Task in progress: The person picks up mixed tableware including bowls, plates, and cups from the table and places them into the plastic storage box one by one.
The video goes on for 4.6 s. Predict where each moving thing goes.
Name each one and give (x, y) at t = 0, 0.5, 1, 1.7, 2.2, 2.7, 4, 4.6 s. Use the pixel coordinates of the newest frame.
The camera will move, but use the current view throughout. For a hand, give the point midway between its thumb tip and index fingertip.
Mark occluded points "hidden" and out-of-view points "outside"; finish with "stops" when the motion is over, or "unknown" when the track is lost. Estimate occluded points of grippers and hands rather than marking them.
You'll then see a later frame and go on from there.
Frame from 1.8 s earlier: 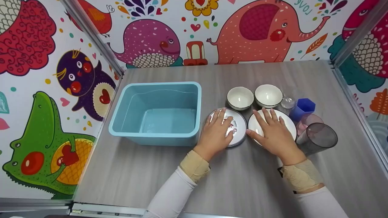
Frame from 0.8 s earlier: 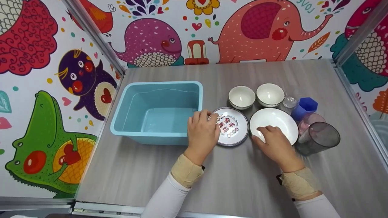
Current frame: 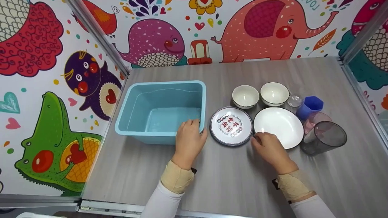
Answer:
right hand: (252, 141) (249, 142) (248, 143) (247, 141) (247, 139) (245, 139) stops

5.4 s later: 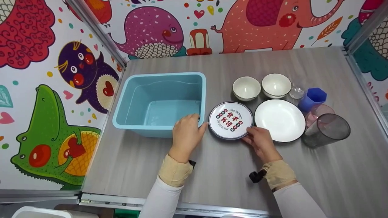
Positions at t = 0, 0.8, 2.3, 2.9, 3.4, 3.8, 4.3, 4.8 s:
white plate with red characters: (231, 121) (235, 119) (239, 108) (237, 108) (236, 107) (235, 107) (228, 101) (217, 96)
left hand: (203, 124) (204, 122) (209, 103) (213, 107) (213, 107) (213, 105) (205, 98) (195, 90)
right hand: (246, 131) (252, 130) (263, 117) (261, 118) (260, 117) (259, 118) (260, 118) (263, 121)

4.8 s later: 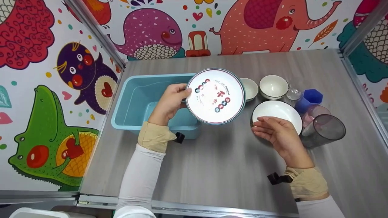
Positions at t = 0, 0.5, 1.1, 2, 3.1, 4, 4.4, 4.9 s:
white plate with red characters: (215, 96) (201, 95) (188, 96) (177, 99) (177, 104) (179, 108) (179, 110) (179, 111)
left hand: (193, 91) (181, 88) (170, 85) (161, 86) (165, 94) (167, 103) stops
right hand: (261, 121) (262, 125) (266, 124) (271, 116) (277, 109) stops

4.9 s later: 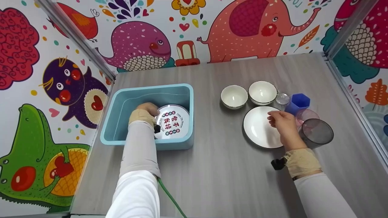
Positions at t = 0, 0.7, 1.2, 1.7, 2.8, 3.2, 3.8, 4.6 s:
left hand: (158, 116) (159, 119) (161, 117) (163, 117) (159, 107) (162, 102) (179, 110) (186, 121)

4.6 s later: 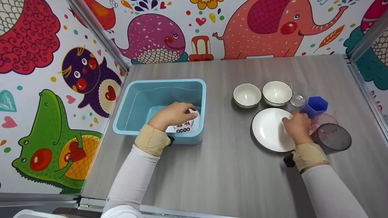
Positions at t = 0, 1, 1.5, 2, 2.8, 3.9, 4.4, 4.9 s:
plain white plate with dark rim: (277, 130) (275, 130) (273, 131) (270, 132) (264, 129) (259, 124) (257, 123) (257, 119)
left hand: (197, 116) (209, 111) (211, 111) (215, 108) (216, 107) (219, 106) (218, 104) (221, 104)
right hand: (287, 118) (291, 120) (289, 121) (287, 122) (283, 123) (279, 123) (278, 120) (280, 116)

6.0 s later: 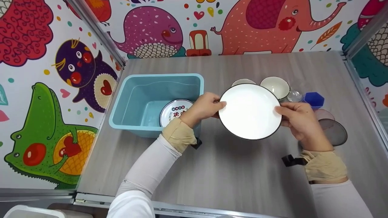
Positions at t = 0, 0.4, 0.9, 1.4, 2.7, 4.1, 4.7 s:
plain white plate with dark rim: (250, 111) (248, 111) (246, 111) (242, 107) (207, 92) (179, 94) (175, 99)
left hand: (227, 108) (225, 108) (223, 106) (219, 102) (188, 89) (164, 88) (158, 90)
right hand: (274, 109) (273, 110) (270, 110) (270, 108) (277, 111) (278, 115) (277, 119)

